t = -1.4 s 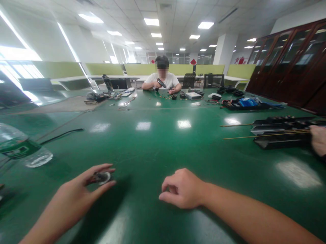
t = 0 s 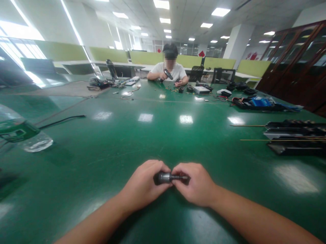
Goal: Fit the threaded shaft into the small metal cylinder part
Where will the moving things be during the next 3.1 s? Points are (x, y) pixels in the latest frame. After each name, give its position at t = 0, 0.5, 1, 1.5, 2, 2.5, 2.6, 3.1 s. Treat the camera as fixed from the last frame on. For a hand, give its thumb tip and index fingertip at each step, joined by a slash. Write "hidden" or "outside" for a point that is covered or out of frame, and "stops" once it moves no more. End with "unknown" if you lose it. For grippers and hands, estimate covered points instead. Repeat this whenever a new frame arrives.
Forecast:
metal cylinder part with black threaded shaft: (167, 178) (168, 178) (167, 179) (166, 177) (165, 176) (163, 173) stops
left hand: (169, 182)/(168, 176) (168, 182)/(168, 177) (166, 182)/(167, 178) (165, 180)/(166, 176) (164, 178)/(165, 175) (162, 176)/(163, 172) (162, 175)/(162, 171) (160, 173)/(161, 168)

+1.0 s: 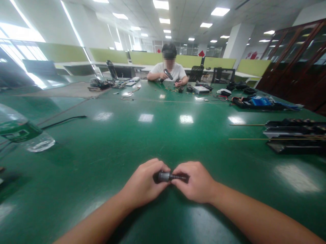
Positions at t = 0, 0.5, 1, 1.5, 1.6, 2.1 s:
metal cylinder part with black threaded shaft: (167, 177) (165, 175) (164, 174) (162, 171) (162, 170) (161, 169)
left hand: (166, 180)/(167, 176) (165, 179)/(166, 175) (164, 177)/(165, 173) (162, 174)/(163, 170) (162, 173)/(162, 169) (160, 172)/(161, 167)

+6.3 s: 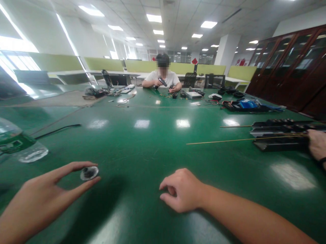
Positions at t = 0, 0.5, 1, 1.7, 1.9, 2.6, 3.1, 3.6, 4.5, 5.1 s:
metal cylinder part with black threaded shaft: hidden (157, 185) (157, 180) (158, 179) (158, 179) (157, 178) (157, 178) (156, 178) (154, 175) (154, 174)
right hand: (163, 198)/(160, 192) (165, 189)/(167, 180) (166, 186)/(163, 177) (165, 184)/(162, 179) (164, 184)/(162, 181) (164, 184)/(162, 181) (165, 184)/(164, 181) (164, 182)/(165, 181) (166, 180)/(166, 179) (167, 179)/(167, 178)

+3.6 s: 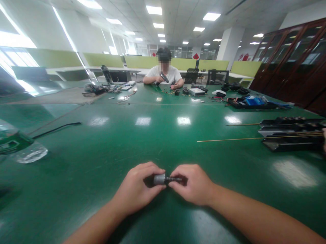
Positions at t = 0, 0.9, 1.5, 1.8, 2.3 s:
metal cylinder part with black threaded shaft: (162, 180) (160, 177) (159, 176) (159, 176) (157, 171)
left hand: (163, 184)/(165, 176) (161, 182)/(163, 174) (160, 180)/(162, 172) (159, 180)/(161, 172) (157, 174)/(158, 167)

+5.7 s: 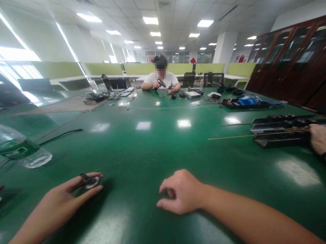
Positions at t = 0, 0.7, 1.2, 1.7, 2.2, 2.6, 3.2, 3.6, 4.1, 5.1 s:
metal cylinder part with black threaded shaft: (91, 182) (154, 172) (156, 177) (157, 177) (156, 178) (156, 178) (154, 177) (154, 177) (152, 175) (149, 173)
left hand: (102, 182)/(99, 176) (156, 176)/(161, 170) (158, 181)/(160, 176) (161, 182)/(159, 176) (160, 182)/(160, 177) (159, 182)/(158, 177) (157, 182)/(157, 177) (156, 181)/(156, 177) (155, 179)/(155, 174) (152, 176)/(152, 172)
right hand: (158, 208)/(161, 197) (164, 189)/(171, 186) (165, 186)/(165, 178) (165, 185)/(164, 181) (165, 184)/(166, 182) (165, 184)/(166, 183) (166, 184)/(167, 183) (166, 184)/(167, 183) (167, 182)/(168, 181) (166, 179)/(169, 179)

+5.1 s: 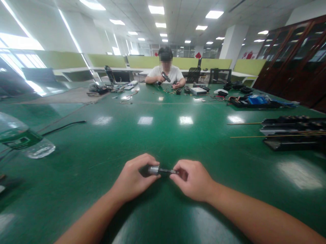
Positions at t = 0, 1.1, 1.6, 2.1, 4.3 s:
metal cylinder part with black threaded shaft: (157, 171) (105, 152) (84, 169) (41, 201) hidden
left hand: (158, 173)/(158, 168) (115, 155)/(108, 154) unknown
right hand: (172, 177)/(175, 177) (170, 183)/(179, 188) (168, 184)/(177, 189) (166, 192)/(173, 191) (165, 205)/(169, 190)

